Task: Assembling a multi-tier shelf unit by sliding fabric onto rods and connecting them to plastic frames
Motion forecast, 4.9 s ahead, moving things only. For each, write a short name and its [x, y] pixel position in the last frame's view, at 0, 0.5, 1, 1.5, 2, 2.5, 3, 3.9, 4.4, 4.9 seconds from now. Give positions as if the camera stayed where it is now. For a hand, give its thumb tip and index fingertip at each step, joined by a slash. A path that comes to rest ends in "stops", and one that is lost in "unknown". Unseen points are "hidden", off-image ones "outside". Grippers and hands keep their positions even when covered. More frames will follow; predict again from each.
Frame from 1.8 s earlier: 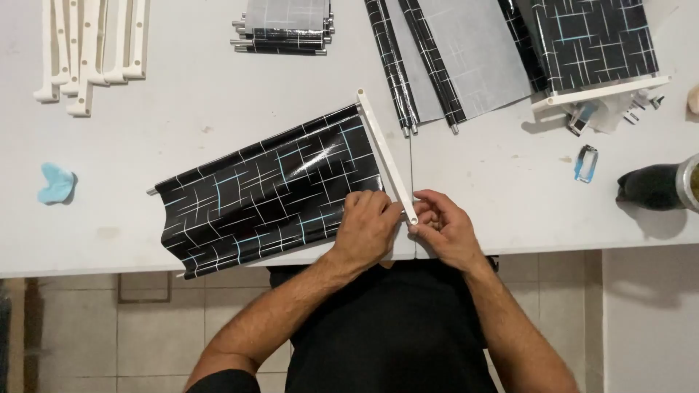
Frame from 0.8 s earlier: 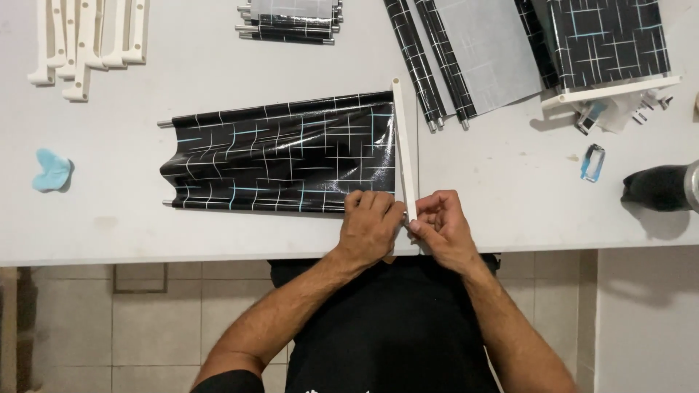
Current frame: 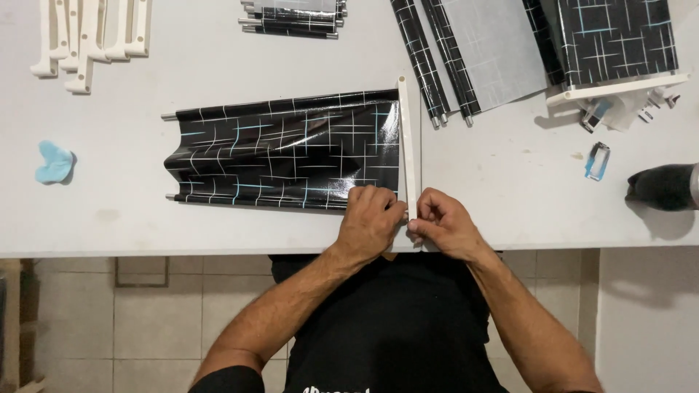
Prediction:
black patterned fabric panel on rods: [286, 153] [286, 144] [287, 133] [298, 100] [388, 104] [395, 119] [354, 161] [351, 157] [351, 157] [341, 172]
white plastic side frame: [408, 148] [406, 140] [408, 147] [434, 137] [402, 187] [317, 156] [203, 114] [203, 114] [203, 114] [309, 193]
white plastic side frame: hidden hidden hidden hidden hidden hidden hidden [353, 95] [501, 187] [506, 208]
left hand: [407, 210]/[399, 211] [400, 228]/[401, 215] [327, 188]/[327, 180] [337, 177]/[334, 167] [325, 138]/[328, 138] [287, 85]/[301, 70] [290, 63]/[290, 59] [325, 170]/[327, 174] [438, 124]/[434, 119] [440, 114]/[437, 111]
right hand: [402, 231]/[421, 225] [403, 219]/[413, 211] [399, 221]/[401, 191] [395, 220]/[400, 191] [455, 161]/[480, 110] [382, 233]/[380, 217] [446, 219]/[451, 220] [440, 200]/[443, 178] [512, 166]/[487, 154] [501, 183]/[507, 139]

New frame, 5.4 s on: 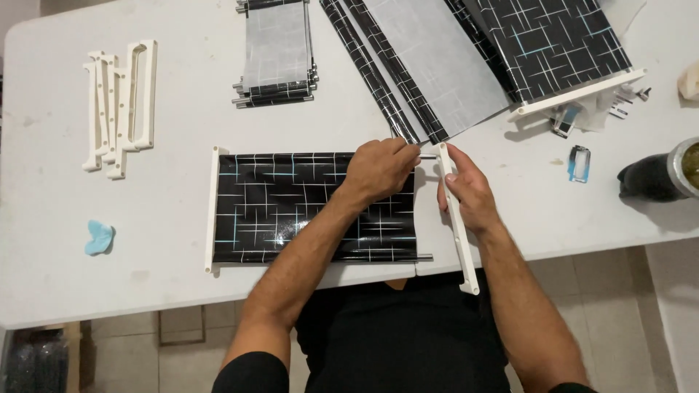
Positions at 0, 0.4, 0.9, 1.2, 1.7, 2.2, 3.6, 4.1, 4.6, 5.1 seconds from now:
black patterned fabric panel on rods: [313, 207] [307, 209] [303, 210] [300, 212] [293, 213] [295, 209] [289, 215] [291, 212] stops
white plastic side frame: [212, 210] [190, 208] [181, 213] [176, 220] [156, 219] [180, 205] [204, 225] [212, 222] [220, 222] [220, 224]
white plastic side frame: [458, 218] [450, 215] [445, 213] [435, 213] [428, 211] [416, 201] [409, 182] stops
left hand: [415, 158]/[415, 152] [410, 157]/[409, 154] [403, 155]/[404, 154] [397, 150]/[400, 155] [394, 148]/[395, 155] [390, 177]/[391, 176] [419, 244]/[414, 241] [422, 239]/[413, 247] [423, 240]/[416, 248] [416, 243]/[419, 247]
right hand: [449, 176]/[443, 144] [441, 173]/[435, 141] [433, 172]/[427, 141] [426, 172]/[426, 138] [419, 171]/[422, 136] [429, 180]/[445, 146] [431, 253]/[431, 231] stops

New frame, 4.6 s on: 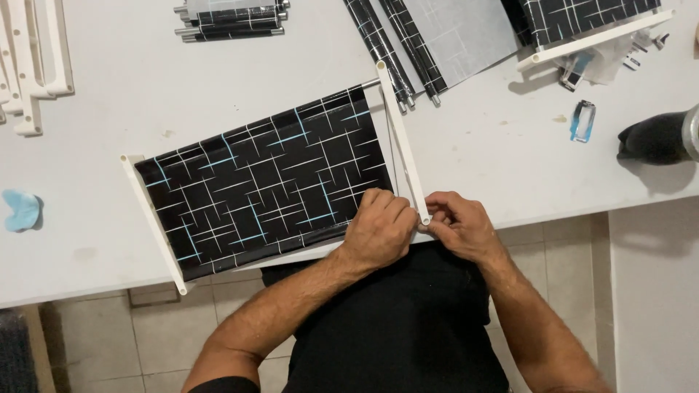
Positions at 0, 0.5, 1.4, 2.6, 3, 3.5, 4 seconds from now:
black patterned fabric panel on rods: [266, 182] [265, 183] [261, 186] [323, 192] [354, 263] [358, 273] [358, 263]
white plastic side frame: [154, 225] [153, 223] [149, 225] [149, 225] [94, 296] [111, 303] [133, 284]
white plastic side frame: [403, 144] [402, 145] [395, 150] [516, 143] [577, 223] [573, 244] [566, 238]
left hand: [413, 213]/[405, 220] [405, 215]/[408, 219] [408, 223]/[401, 230] [51, 228]/[110, 157] [50, 324]/[133, 294] [56, 297]/[178, 244] [104, 262]/[188, 229]
right hand: [420, 223]/[426, 203] [417, 225]/[422, 204] [411, 228]/[413, 208] [524, 157]/[516, 84] outside/[587, 235] [574, 271]/[551, 245] [631, 248]/[550, 227]

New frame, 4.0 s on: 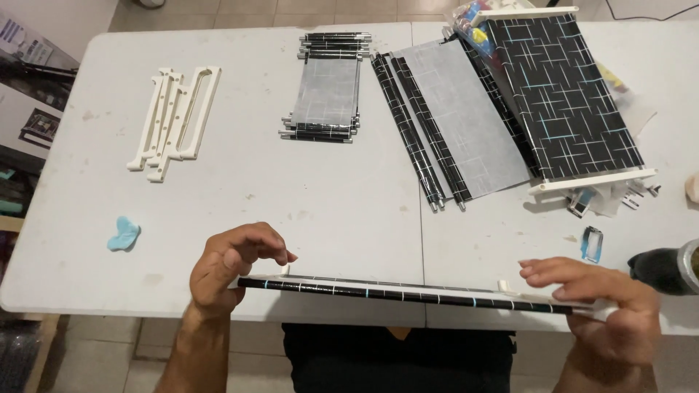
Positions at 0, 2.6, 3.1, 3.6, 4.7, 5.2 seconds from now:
black patterned fabric panel on rods: [402, 293] [428, 139] hidden hidden hidden hidden
white plastic side frame: [568, 305] [681, 154] hidden hidden hidden hidden
right hand: [617, 314]/[556, 297] [673, 184]/[624, 175] unknown

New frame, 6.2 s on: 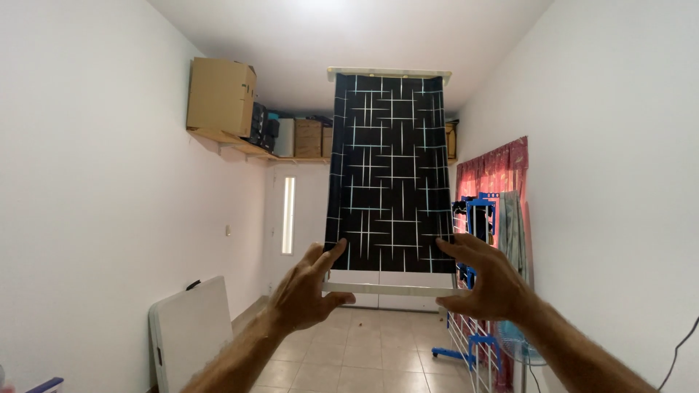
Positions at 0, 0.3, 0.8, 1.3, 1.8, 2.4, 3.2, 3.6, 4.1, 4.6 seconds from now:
black patterned fabric panel on rods: [390, 175] [392, 177] [392, 177] [390, 172] [393, 176] [400, 180] outside outside outside outside
white plastic side frame: [390, 72] [393, 78] [393, 75] [391, 66] [396, 73] [393, 82] outside outside outside outside
white plastic side frame: [390, 290] [390, 291] [391, 288] [391, 289] [393, 290] [411, 304] outside outside outside outside
left hand: [356, 300]/[341, 239] [356, 298]/[344, 245] [355, 296]/[345, 249] [360, 298]/[339, 232] [360, 300]/[348, 249] [361, 297]/[334, 238] outside outside outside outside
right hand: [436, 299]/[436, 239] [438, 302]/[438, 246] [437, 299]/[440, 248] [435, 297]/[439, 246] [438, 302]/[444, 250] [455, 320]/[458, 266] outside outside outside outside

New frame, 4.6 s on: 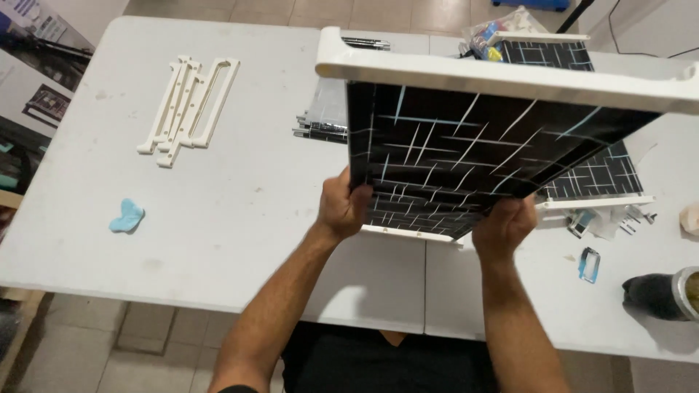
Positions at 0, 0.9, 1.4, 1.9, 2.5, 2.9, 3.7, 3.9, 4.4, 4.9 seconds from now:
black patterned fabric panel on rods: [448, 169] [343, 170] [383, 224] [397, 236] [399, 240] [389, 245] [392, 233] [460, 158] [557, 114] [557, 114]
white plastic side frame: [508, 80] [221, 119] [250, 211] [272, 224] [270, 229] [276, 236] [276, 212] [348, 96] [530, 33] [530, 33]
white plastic side frame: [408, 234] [472, 231] [524, 234] [534, 250] [535, 257] [518, 256] [527, 250] [588, 232] [576, 208] [576, 208]
left hand: [370, 190]/[365, 196] [386, 270]/[385, 268] [284, 220]/[273, 213] [298, 200]/[278, 158] [291, 200]/[271, 161] [288, 203]/[268, 163] [283, 245]/[284, 233] [284, 242]/[290, 224] [304, 250]/[305, 238] [355, 223]/[357, 217]
right hand: [515, 205]/[493, 206] [445, 238]/[460, 234] [496, 257]/[512, 245] [540, 225]/[552, 214] [545, 234]/[555, 224] [490, 272]/[502, 256] [489, 299]/[503, 276] [533, 268]/[555, 255] [576, 223]/[593, 218] [486, 221]/[488, 211]

